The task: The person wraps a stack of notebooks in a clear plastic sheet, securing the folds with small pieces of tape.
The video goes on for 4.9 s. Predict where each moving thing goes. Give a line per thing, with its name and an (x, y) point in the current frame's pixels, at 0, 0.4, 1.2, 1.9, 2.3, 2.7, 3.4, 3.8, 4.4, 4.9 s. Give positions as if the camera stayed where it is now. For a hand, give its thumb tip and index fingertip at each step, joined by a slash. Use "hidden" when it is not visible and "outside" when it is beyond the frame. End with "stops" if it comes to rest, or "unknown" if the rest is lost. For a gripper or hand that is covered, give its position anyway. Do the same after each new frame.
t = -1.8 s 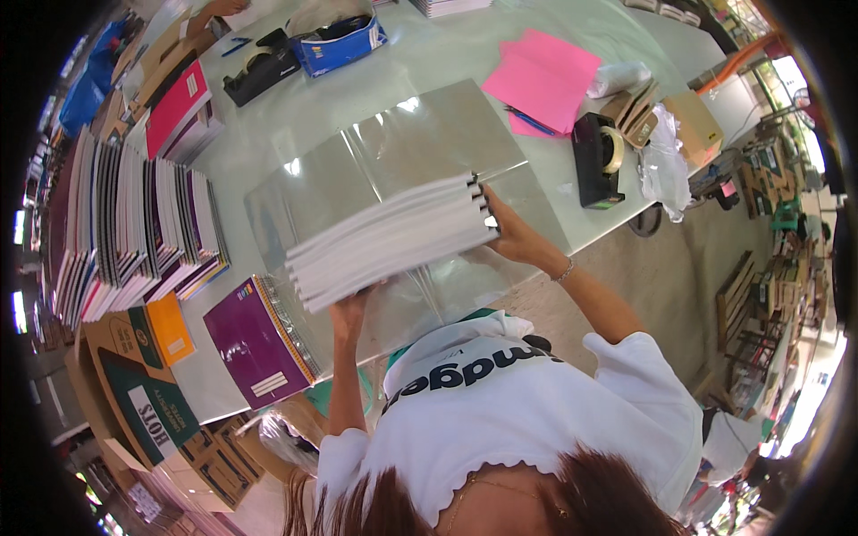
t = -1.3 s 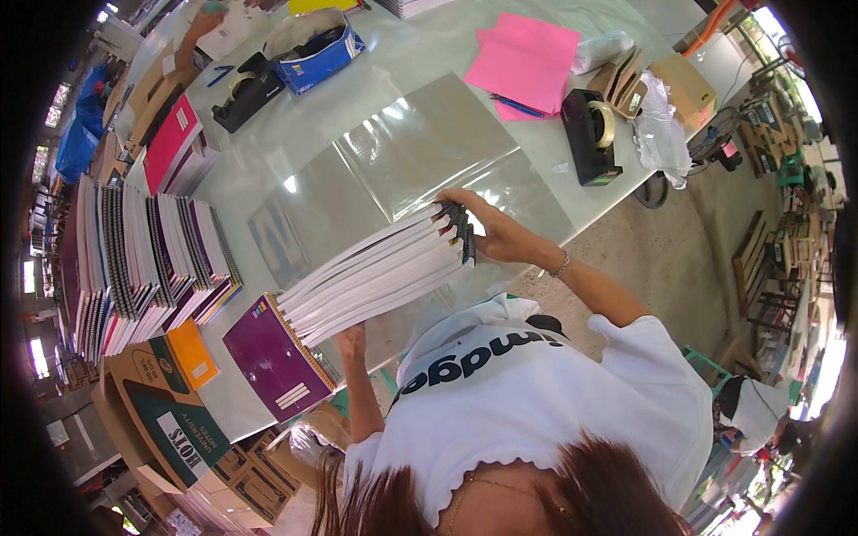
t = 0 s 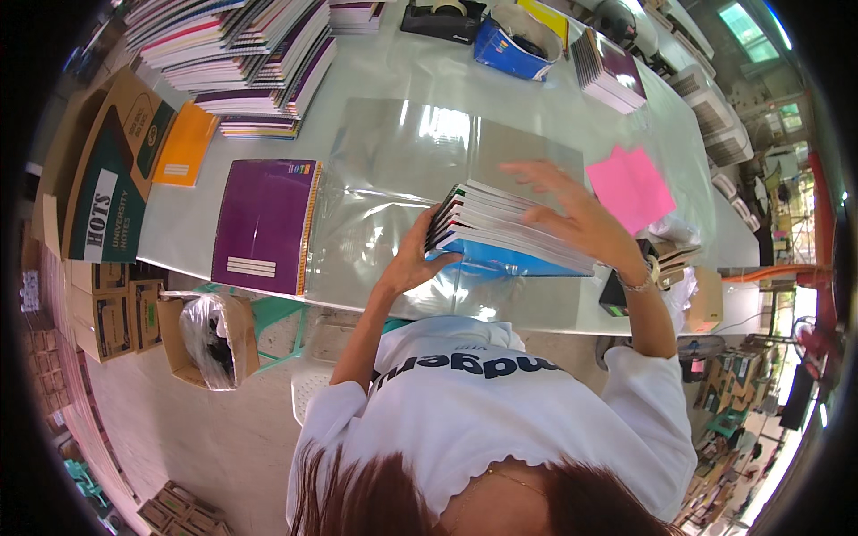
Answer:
stack of spiral notebooks with blue cover: (509, 239) (494, 239) (519, 238) (513, 245) (518, 234) (517, 225) (505, 235) (507, 237) (494, 238) (480, 234)
left hand: (461, 257)/(443, 207) (474, 266)/(437, 182) (441, 201)/(462, 180) (446, 232)/(453, 176) (477, 229)/(460, 177) (439, 233)/(452, 173) (470, 263)/(450, 190) (474, 259)/(440, 190) (448, 262)/(430, 211) (430, 258)/(425, 232)
right hand: (534, 217)/(514, 171) (495, 227)/(474, 175) (478, 263)/(468, 240) (569, 308)/(555, 281) (561, 305)/(546, 291) (643, 320)/(661, 292) (524, 275)/(546, 237) (524, 274)/(535, 245) (519, 273)/(531, 245) (509, 275)/(518, 249)

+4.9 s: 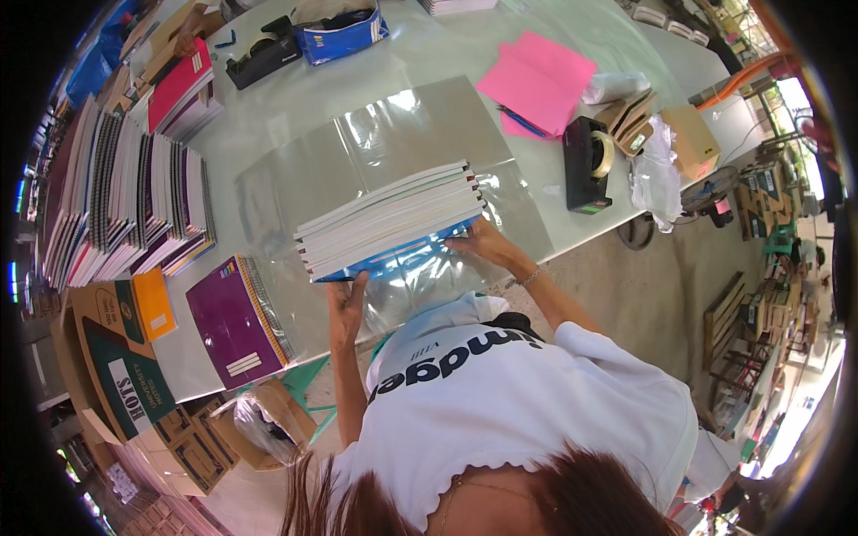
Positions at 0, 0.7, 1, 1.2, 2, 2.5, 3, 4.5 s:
stack of spiral notebooks with blue cover: (391, 225) (377, 203) stops
small pile of purple spiral notebooks: (237, 322) (237, 322) (237, 322) (237, 322) (237, 322) (237, 322) (217, 328) (206, 340)
left hand: (363, 274)/(345, 255) (350, 239)/(324, 216) (341, 212)/(329, 205) (338, 214)/(336, 213) (339, 217)/(332, 214) (283, 257)/(257, 249) (252, 323)/(238, 291) (278, 293)/(281, 293)
right hand: (447, 241)/(443, 210) (435, 208)/(439, 166) (415, 189)/(419, 177) (409, 190)/(416, 185) (409, 192)/(422, 183) (424, 183)/(435, 175) (500, 184)/(502, 174) (517, 187)/(526, 180)

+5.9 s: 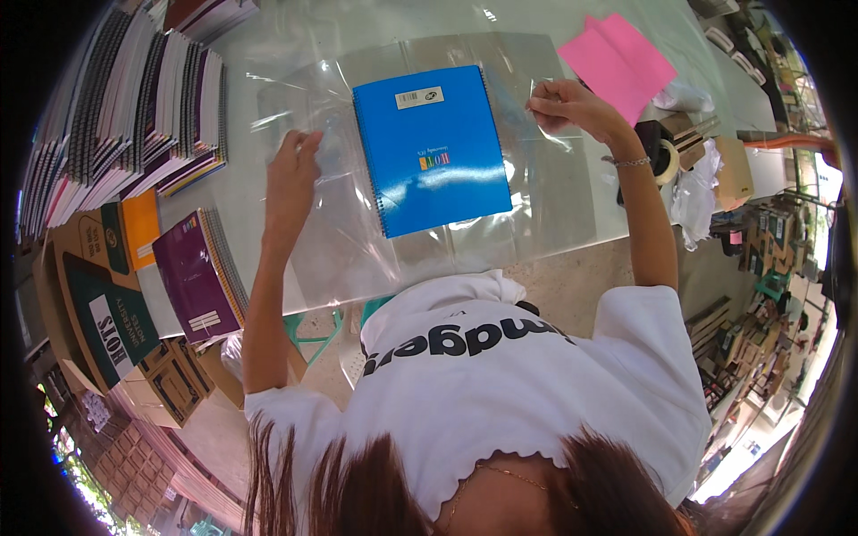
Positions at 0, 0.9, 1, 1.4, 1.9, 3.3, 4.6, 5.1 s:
clear plastic sheet: (432, 167) (419, 152) (423, 151) (430, 151) stops
small piece of clear tape: hidden hidden hidden hidden hidden hidden (626, 211) (411, 118)
left hand: (314, 135)/(315, 152) (426, 127)/(422, 133) (428, 127)/(424, 135) (403, 156)/(415, 142) (441, 174)/(426, 106) (410, 153)/(399, 123) stops
right hand: (529, 101)/(535, 113) (442, 121)/(443, 132) (439, 124)/(440, 133) (438, 126)/(441, 135) (442, 115)/(444, 125) (454, 138)/(468, 91) (620, 204)/(618, 207) (408, 133)/(417, 126)

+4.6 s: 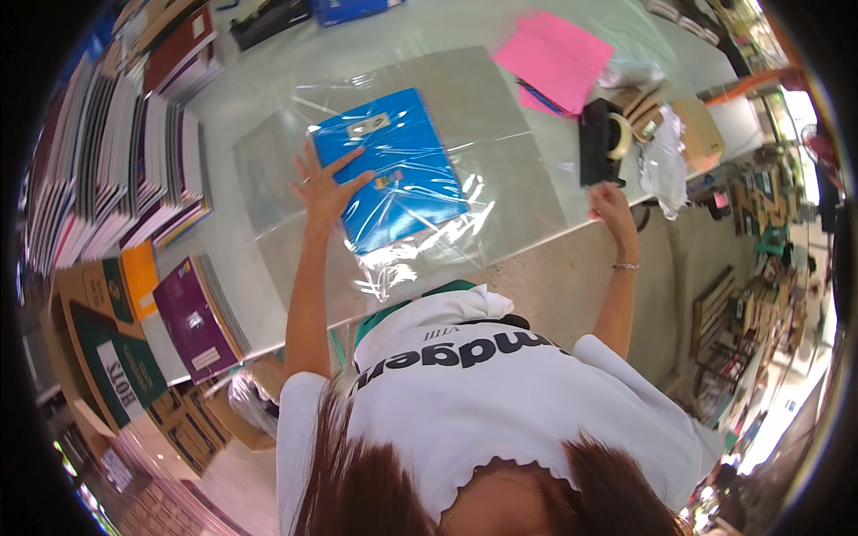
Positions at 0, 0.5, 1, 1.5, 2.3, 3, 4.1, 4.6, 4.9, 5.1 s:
small piece of clear tape: (593, 192) (368, 146) hidden hidden hidden hidden hidden hidden hidden hidden
left hand: (372, 176)/(352, 152) (376, 178)/(356, 148) (305, 92)/(290, 67) (295, 70)/(293, 60) (337, 128)/(335, 120) (336, 122)/(335, 127) (367, 112)/(341, 106) (360, 113)/(337, 105) (359, 121)/(334, 106) (349, 118)/(335, 97)
right hand: (584, 186)/(584, 189) (367, 160)/(375, 152) (370, 111)/(383, 90) (400, 41)/(408, 23) (391, 105)/(397, 99) (384, 106)/(389, 108) (388, 104)/(394, 103) (387, 101)/(394, 101) stops

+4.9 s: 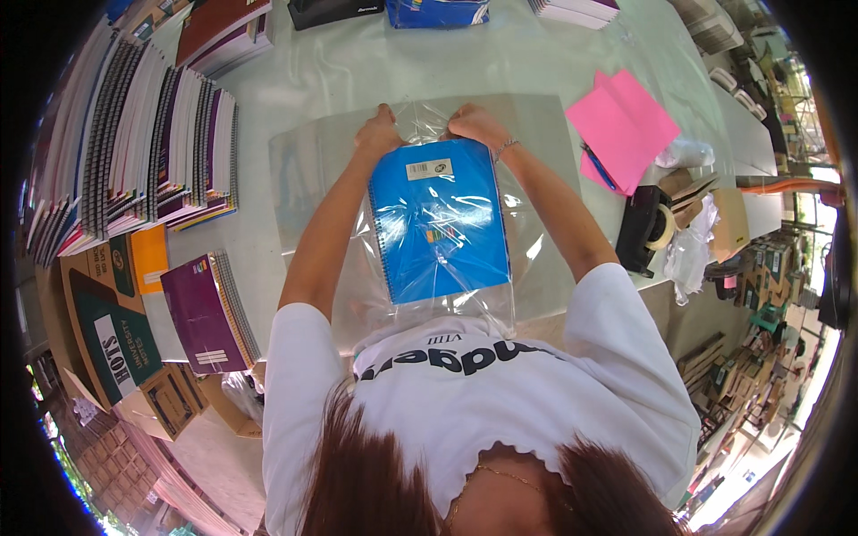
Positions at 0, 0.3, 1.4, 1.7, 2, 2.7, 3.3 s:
left hand: (412, 144)/(389, 118) (403, 138)/(393, 110) (475, 158)/(447, 138) (484, 150)/(453, 140) (481, 147)/(453, 136) (475, 147)/(458, 134) (426, 152)/(426, 132)
right hand: (449, 129)/(454, 134) (450, 126)/(452, 129) (417, 107)/(415, 106) (416, 75)/(413, 73) (424, 86)/(434, 88) (402, 106)/(406, 110) (408, 114)/(411, 118)

